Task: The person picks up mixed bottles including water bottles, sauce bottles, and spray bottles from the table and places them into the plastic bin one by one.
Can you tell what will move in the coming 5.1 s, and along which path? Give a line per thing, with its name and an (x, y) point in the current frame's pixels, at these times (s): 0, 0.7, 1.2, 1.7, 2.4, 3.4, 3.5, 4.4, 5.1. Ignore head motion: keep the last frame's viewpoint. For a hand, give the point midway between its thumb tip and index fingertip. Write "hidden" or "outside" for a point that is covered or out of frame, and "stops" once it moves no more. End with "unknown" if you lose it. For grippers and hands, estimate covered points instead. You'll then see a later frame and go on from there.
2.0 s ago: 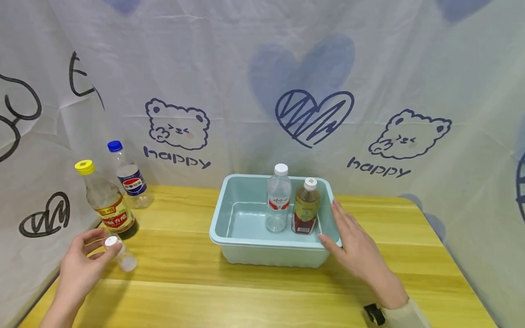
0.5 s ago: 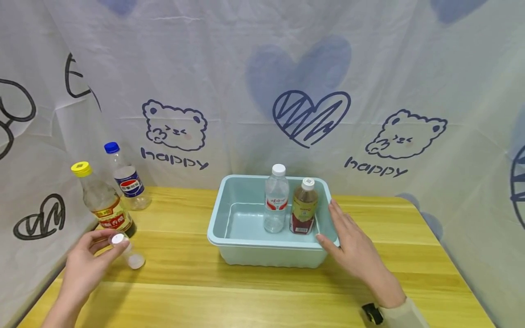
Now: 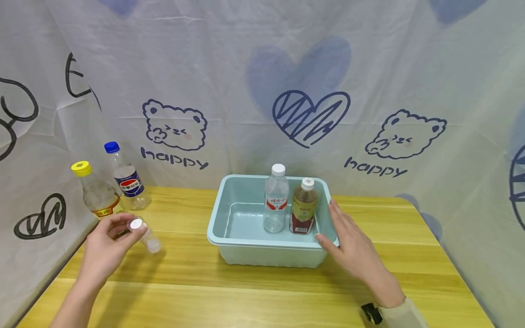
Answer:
small clear bottle with white cap: (146, 236) (174, 209) (194, 190) (219, 187) (240, 194) (251, 206) stops
left hand: (145, 218) (169, 195) (188, 178) (214, 174) (240, 181) (253, 194) (254, 193) (255, 197) (255, 192)

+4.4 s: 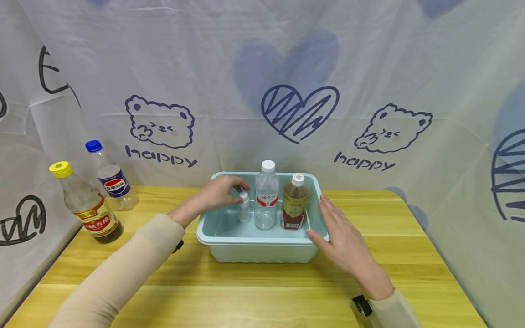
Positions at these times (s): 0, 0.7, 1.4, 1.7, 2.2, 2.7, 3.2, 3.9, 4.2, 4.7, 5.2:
left hand: (245, 194) (245, 189) (221, 176) (197, 173) (140, 170) (88, 174) (77, 186) (86, 192) (89, 192) stops

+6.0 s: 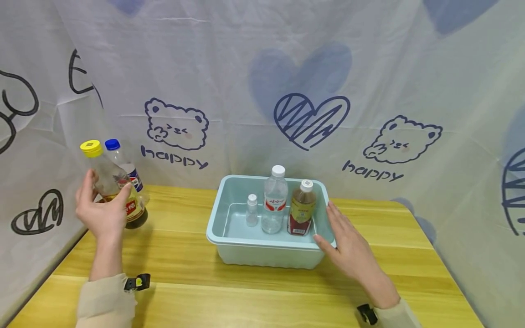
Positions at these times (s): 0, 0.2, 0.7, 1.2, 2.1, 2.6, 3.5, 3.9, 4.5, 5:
sauce bottle with yellow cap: (116, 186) (120, 182) (128, 175) (146, 172) (207, 175) (241, 183) (293, 203) (299, 209) (302, 215) (302, 215)
left hand: (117, 175) (121, 171) (130, 166) (144, 163) (202, 168) (238, 175) (291, 199) (296, 206) (299, 211) (299, 211)

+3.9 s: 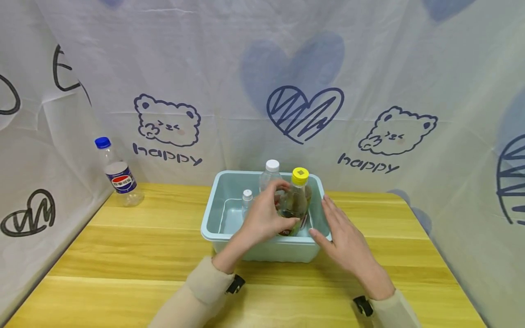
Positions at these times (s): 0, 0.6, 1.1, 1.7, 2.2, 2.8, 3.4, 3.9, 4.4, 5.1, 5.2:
left hand: (291, 201) (294, 206) (294, 206) (287, 196) (250, 182) (199, 168) (152, 162) (117, 161) (107, 156) (113, 154) (114, 154)

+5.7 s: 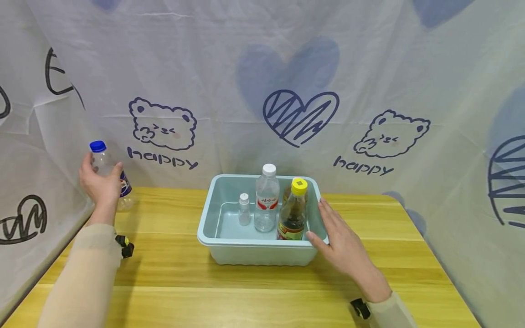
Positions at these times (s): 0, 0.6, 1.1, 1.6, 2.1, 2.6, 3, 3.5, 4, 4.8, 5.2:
Pepsi bottle with blue cap: (112, 175) (117, 174) (124, 172) (138, 170) (149, 167) (156, 167) (164, 167) (181, 174) (215, 186) (241, 203) (250, 211)
left hand: (111, 157) (114, 156) (121, 155) (133, 153) (143, 150) (150, 151) (158, 152) (178, 158) (216, 171) (242, 186) (250, 195)

